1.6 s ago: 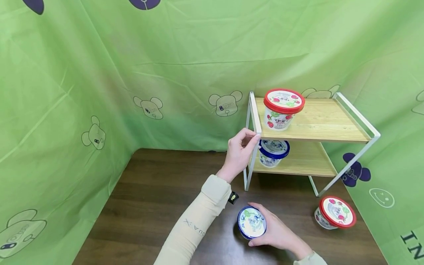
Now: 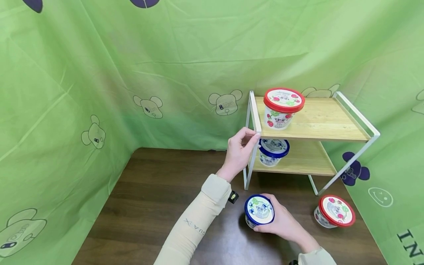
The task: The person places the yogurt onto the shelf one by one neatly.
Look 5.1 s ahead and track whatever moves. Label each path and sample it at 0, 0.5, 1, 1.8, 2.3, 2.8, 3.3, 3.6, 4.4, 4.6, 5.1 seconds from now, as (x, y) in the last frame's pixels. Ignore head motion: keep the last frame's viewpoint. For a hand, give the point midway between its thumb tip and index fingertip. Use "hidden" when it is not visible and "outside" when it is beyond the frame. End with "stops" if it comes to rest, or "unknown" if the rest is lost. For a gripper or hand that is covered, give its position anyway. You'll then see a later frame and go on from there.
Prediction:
blue-lidded yogurt cup: (258, 212) (266, 206) (271, 201) (280, 195) (286, 193) (289, 191) (295, 187) (299, 185) (305, 179) (308, 177) (312, 171)
right hand: (262, 214) (270, 206) (275, 200) (286, 193) (291, 191) (295, 189) (302, 187) (307, 184) (314, 179) (317, 177) (322, 171)

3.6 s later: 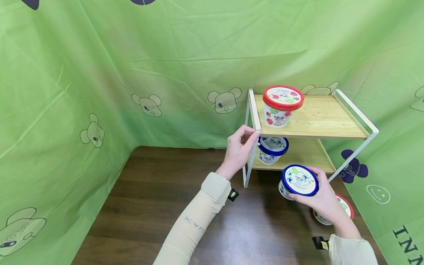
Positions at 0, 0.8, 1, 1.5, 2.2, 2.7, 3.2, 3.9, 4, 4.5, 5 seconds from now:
blue-lidded yogurt cup: (298, 183) (304, 177) (307, 175) (312, 169) (314, 165) (317, 162) (317, 157) (316, 153) (316, 152) stops
right hand: (306, 182) (313, 177) (317, 175) (321, 169) (324, 165) (328, 162) (327, 157) (327, 148) (326, 146) (323, 144) (323, 143)

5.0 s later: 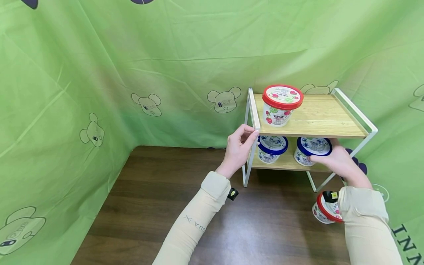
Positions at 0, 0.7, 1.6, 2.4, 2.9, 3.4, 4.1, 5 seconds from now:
right hand: (323, 143) (322, 140) (323, 139) (327, 136) (330, 140) (333, 144) (340, 153) (343, 160)

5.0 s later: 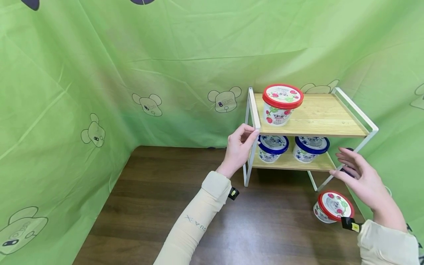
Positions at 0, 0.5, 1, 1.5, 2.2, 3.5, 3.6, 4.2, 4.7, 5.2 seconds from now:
right hand: (344, 160) (346, 164) (349, 169) (352, 177) (352, 186) (347, 196) (346, 197) (340, 201) (343, 206) (342, 205)

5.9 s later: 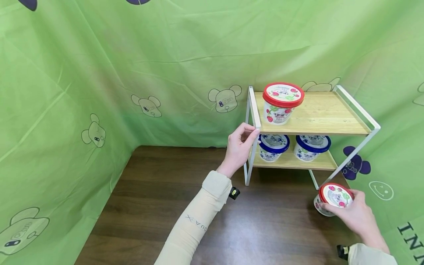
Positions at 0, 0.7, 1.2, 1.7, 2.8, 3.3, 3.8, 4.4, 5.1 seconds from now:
red-lidded yogurt cup: (334, 199) (333, 193) (337, 189) (339, 183) (342, 179) (344, 177) (347, 172) (350, 167) (353, 163)
right hand: (345, 198) (345, 190) (348, 186) (348, 181) (351, 175) (354, 171) (356, 167) (359, 161) (362, 157)

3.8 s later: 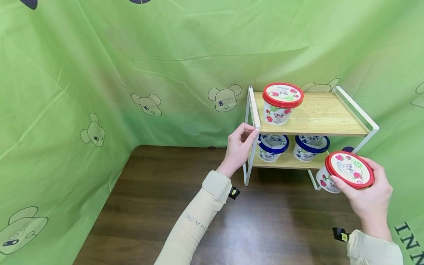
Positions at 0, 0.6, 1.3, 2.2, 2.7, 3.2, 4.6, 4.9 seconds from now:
red-lidded yogurt cup: (346, 172) (349, 167) (351, 163) (357, 153) (362, 143) (364, 129) (347, 104) (343, 103)
right hand: (355, 167) (358, 162) (360, 158) (368, 147) (376, 138) (380, 125) (360, 95) (357, 93)

